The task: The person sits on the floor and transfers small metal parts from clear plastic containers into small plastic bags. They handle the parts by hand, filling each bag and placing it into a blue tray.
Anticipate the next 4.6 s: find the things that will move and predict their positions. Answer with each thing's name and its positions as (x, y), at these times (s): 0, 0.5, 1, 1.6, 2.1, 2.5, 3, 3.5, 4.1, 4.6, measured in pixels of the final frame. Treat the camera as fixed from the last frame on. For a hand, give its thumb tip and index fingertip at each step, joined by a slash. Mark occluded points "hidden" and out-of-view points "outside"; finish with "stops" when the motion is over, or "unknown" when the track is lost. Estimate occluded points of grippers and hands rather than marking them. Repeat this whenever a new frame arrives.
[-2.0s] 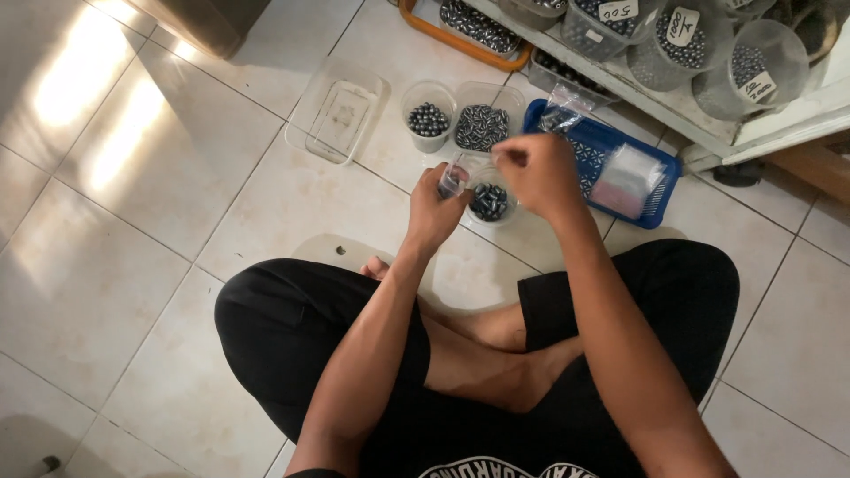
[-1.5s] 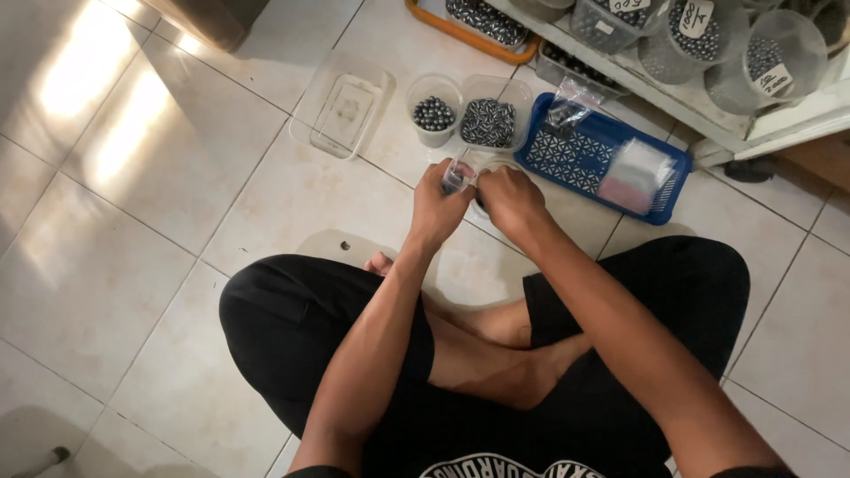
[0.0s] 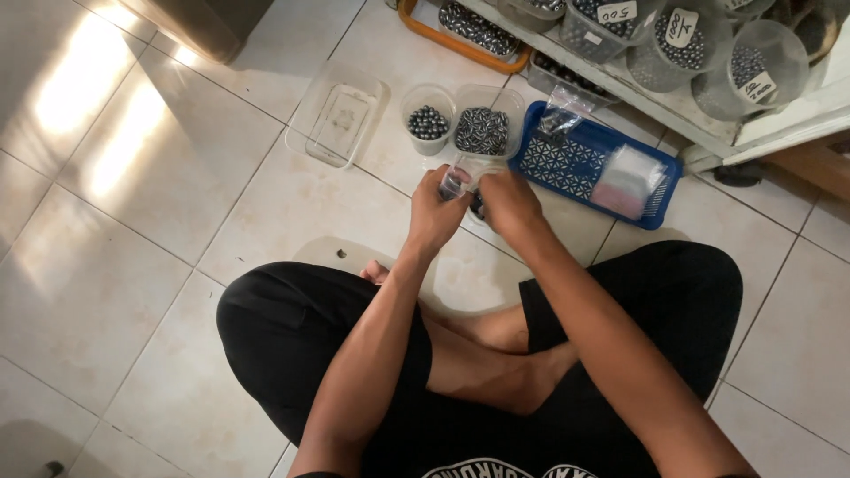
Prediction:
small clear plastic bag: (454, 183) (452, 184) (455, 184) (451, 185) (453, 184) (449, 184) (451, 176) (489, 170) (550, 142) (551, 130)
left hand: (468, 193)/(467, 182) (466, 198)/(466, 183) (467, 197)/(465, 186) (467, 195)/(465, 183) (466, 196)/(466, 181) (465, 196)/(462, 182) (468, 191)/(457, 161) (471, 154)/(481, 158) (547, 203)/(544, 184) (534, 204)/(543, 180)
right hand: (485, 211)/(487, 198) (497, 199)/(496, 197) (487, 154)/(482, 156) (472, 196)/(476, 194) (471, 197)/(474, 200) (492, 166)/(491, 164) (475, 179)/(469, 170) (501, 172)/(498, 158) (563, 133)/(561, 130) (568, 121)/(571, 111)

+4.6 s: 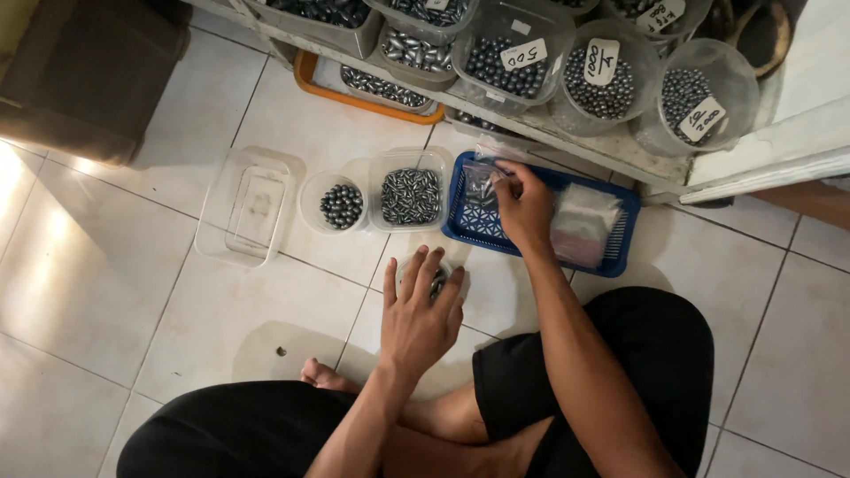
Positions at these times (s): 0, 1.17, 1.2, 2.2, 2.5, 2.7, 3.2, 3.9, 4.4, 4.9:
small clear plastic bag: hidden (565, 237) (566, 237) (440, 304) (433, 313) (423, 310) (397, 326) (384, 333) (377, 329) (356, 289)
left hand: (459, 296)/(462, 271) (463, 309)/(465, 272) (464, 309)/(465, 272) (434, 308)/(435, 285) (431, 316)/(429, 294) (421, 317)/(420, 297) (408, 360)/(373, 268) (407, 330)/(382, 277) (401, 332)/(380, 291) (369, 310)/(357, 276)
right hand: (496, 178)/(498, 165) (570, 235)/(563, 228) (571, 235)/(563, 228) (433, 332)/(440, 288) (427, 335)/(429, 300) (432, 323)/(428, 308) (415, 323)/(392, 308) (369, 343)/(371, 335) (374, 337)/(376, 335) (399, 295)/(404, 282)

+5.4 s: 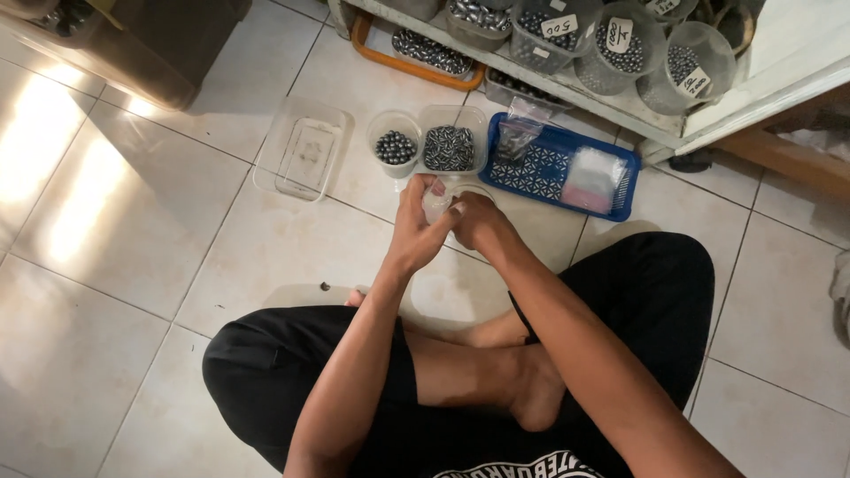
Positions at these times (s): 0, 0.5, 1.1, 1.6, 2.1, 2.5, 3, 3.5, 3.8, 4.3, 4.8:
left hand: (464, 207)/(442, 186) (455, 203)/(432, 188) (450, 197)/(435, 196) (449, 202)/(425, 189) (446, 201)/(431, 194) (442, 204)/(429, 194) (443, 210)/(433, 194) (444, 208)/(434, 192) (438, 204)/(429, 193) (441, 212)/(431, 196) (441, 211)/(433, 196)
right hand: (458, 225)/(453, 226) (456, 229)/(454, 221) (456, 163)/(456, 157) (456, 229)/(455, 220) (461, 175)/(458, 150) (455, 224)/(452, 214) (452, 221)/(452, 218) (449, 188)/(447, 178) (469, 212)/(461, 207) (458, 226)/(461, 217) (450, 223)/(455, 222)

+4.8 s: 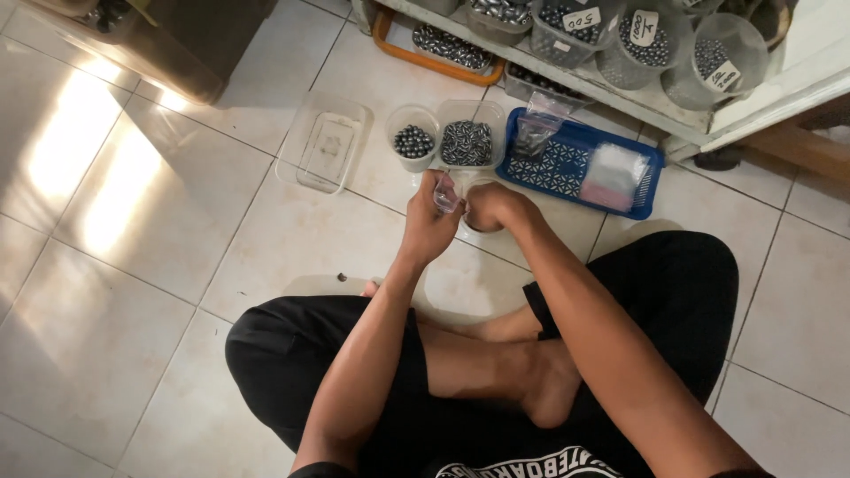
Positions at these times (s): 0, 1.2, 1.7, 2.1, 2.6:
right hand: (466, 216)/(472, 216) (478, 218)/(472, 210) (478, 175)/(476, 161) (484, 209)/(475, 202) (480, 218)/(473, 212)

